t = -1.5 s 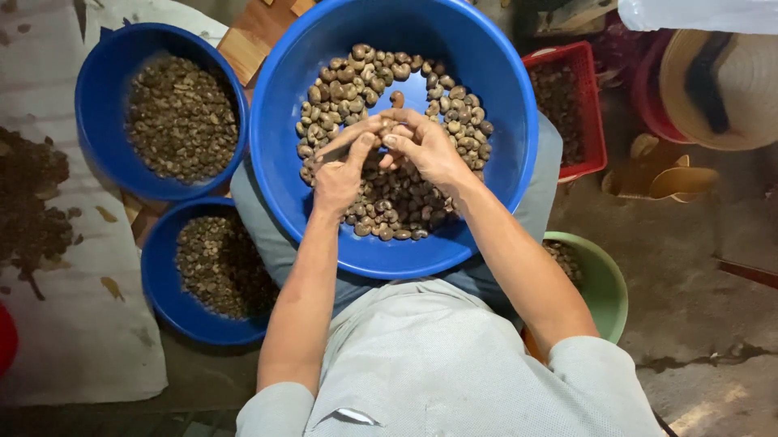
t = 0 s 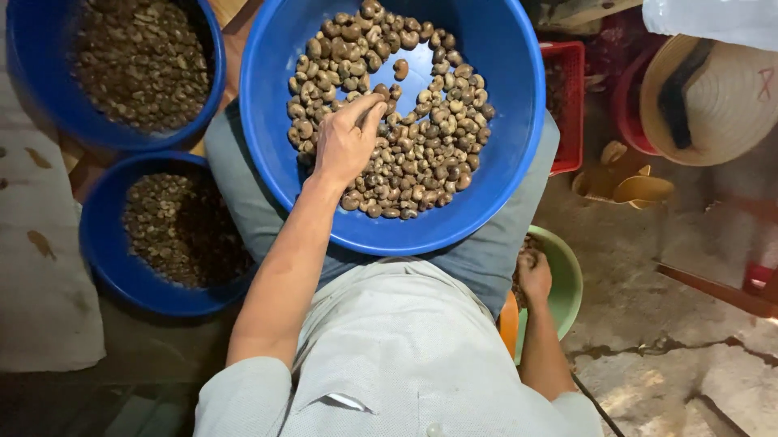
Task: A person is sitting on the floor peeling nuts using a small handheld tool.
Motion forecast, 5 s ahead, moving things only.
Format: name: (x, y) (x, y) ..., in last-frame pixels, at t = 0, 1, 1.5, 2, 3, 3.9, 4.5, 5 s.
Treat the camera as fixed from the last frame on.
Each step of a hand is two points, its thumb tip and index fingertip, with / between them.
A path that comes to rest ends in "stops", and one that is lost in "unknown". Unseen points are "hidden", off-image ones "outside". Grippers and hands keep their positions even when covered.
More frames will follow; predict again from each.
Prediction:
left hand: (380, 106)/(384, 98) (377, 107)/(370, 95) (370, 93)/(378, 77) (372, 99)/(385, 81) (364, 97)/(378, 84) (366, 101)/(377, 82) (377, 102)/(386, 87) (378, 103)/(389, 86)
right hand: (523, 254)/(532, 252) (389, 111)/(389, 94) (392, 98)/(398, 83) (401, 91)/(398, 84) (392, 106)/(393, 92) (402, 94)/(393, 82) (393, 101)/(388, 75) (398, 99)/(382, 79)

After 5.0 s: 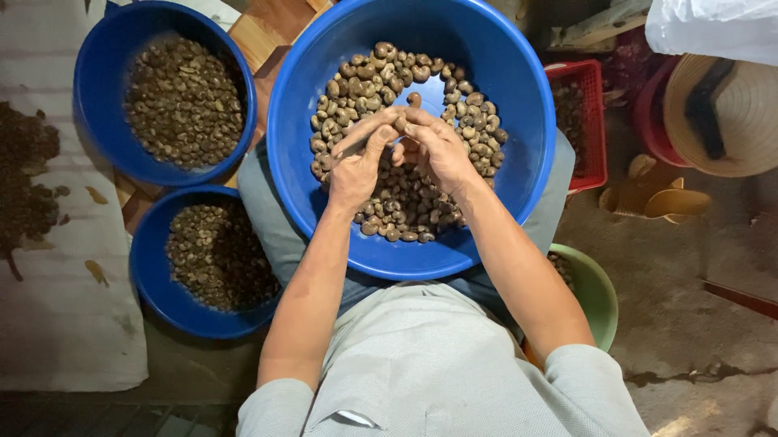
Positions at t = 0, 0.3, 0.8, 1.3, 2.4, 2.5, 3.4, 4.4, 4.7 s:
left hand: (388, 130)/(398, 114) (380, 131)/(392, 114) (381, 127)/(390, 114) (382, 126)/(392, 115) (380, 126)/(387, 116) (381, 127)/(388, 116) (385, 137)/(383, 125) (381, 125)/(392, 111) (380, 123)/(390, 111)
right hand: (408, 124)/(393, 106) (408, 123)/(393, 108) (408, 124)/(395, 106) (407, 123)/(395, 106) (566, 269)/(583, 274) (572, 262)/(582, 268) (420, 93)/(419, 82) (405, 135)/(403, 108) (405, 136)/(402, 107)

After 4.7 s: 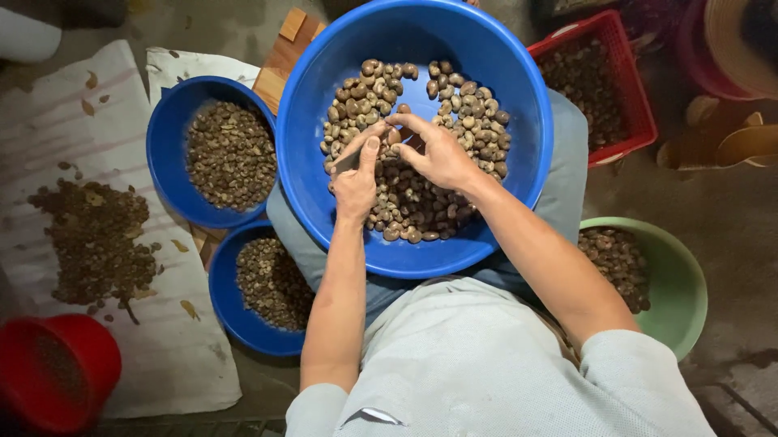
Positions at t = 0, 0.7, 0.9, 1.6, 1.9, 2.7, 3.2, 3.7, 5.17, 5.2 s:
small peeling knife: (349, 161) (344, 165) (341, 164) (347, 165) (349, 165) (345, 162) (348, 165) (350, 165) (329, 165) (327, 167)
left hand: (368, 139)/(378, 125) (369, 145)/(380, 130) (364, 145)/(374, 129) (369, 148)/(383, 135) (373, 149)/(383, 133) (369, 143)/(377, 127) (375, 144)/(383, 129) (378, 146)/(389, 133) (351, 139)/(371, 135) (349, 138)/(371, 134)
right hand: (400, 144)/(391, 118) (403, 137)/(392, 113) (402, 140)/(389, 115) (398, 140)/(396, 114) (399, 140)/(400, 114) (396, 144)/(390, 121) (394, 148)/(387, 122) (398, 142)/(390, 118) (464, 125)/(463, 105) (489, 127)/(489, 107)

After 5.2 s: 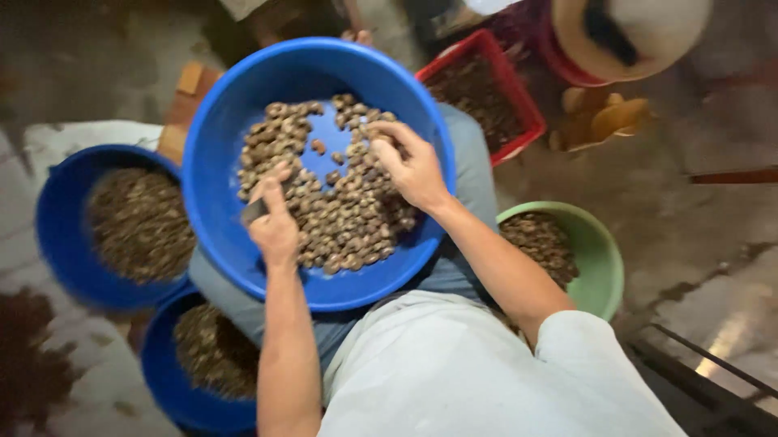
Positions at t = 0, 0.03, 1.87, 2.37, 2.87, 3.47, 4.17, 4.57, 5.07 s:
small peeling knife: (254, 211) (253, 213) hidden hidden hidden (284, 239) (271, 210) (286, 210) (290, 212)
right hand: (375, 145)/(369, 128) (398, 143)/(393, 125) (539, 179)/(550, 158) (450, 184)/(450, 157) (429, 181)/(425, 156) (342, 154)/(327, 142) (335, 167)/(327, 160) (327, 177)/(315, 157) (331, 186)/(317, 165)

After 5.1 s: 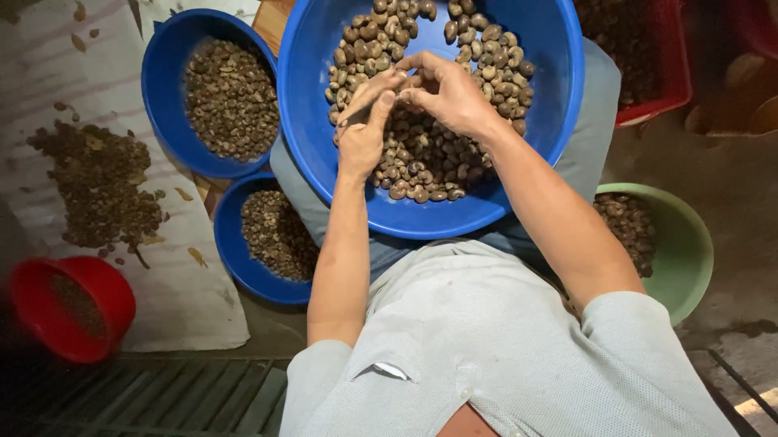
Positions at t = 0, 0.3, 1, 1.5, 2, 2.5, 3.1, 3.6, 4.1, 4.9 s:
small peeling knife: (360, 114) (355, 110) (357, 111) (356, 110) (353, 109) (361, 106) (370, 110) (357, 106) (352, 107) (343, 108)
left hand: (390, 95)/(396, 81) (385, 93)/(387, 76) (387, 92)/(391, 76) (382, 90)/(392, 72) (380, 86)/(389, 71) (384, 91)/(388, 75) (389, 99)/(390, 88) (371, 90)/(370, 74) (338, 87)/(331, 66) (367, 89)/(372, 70)
right hand: (409, 97)/(400, 68) (406, 99)/(402, 71) (407, 92)/(402, 66) (407, 85)/(396, 61) (406, 89)/(396, 63) (445, 63)/(442, 40) (631, 207)/(635, 207) (636, 120)/(651, 98) (358, 79)/(342, 53) (411, 81)/(399, 70)

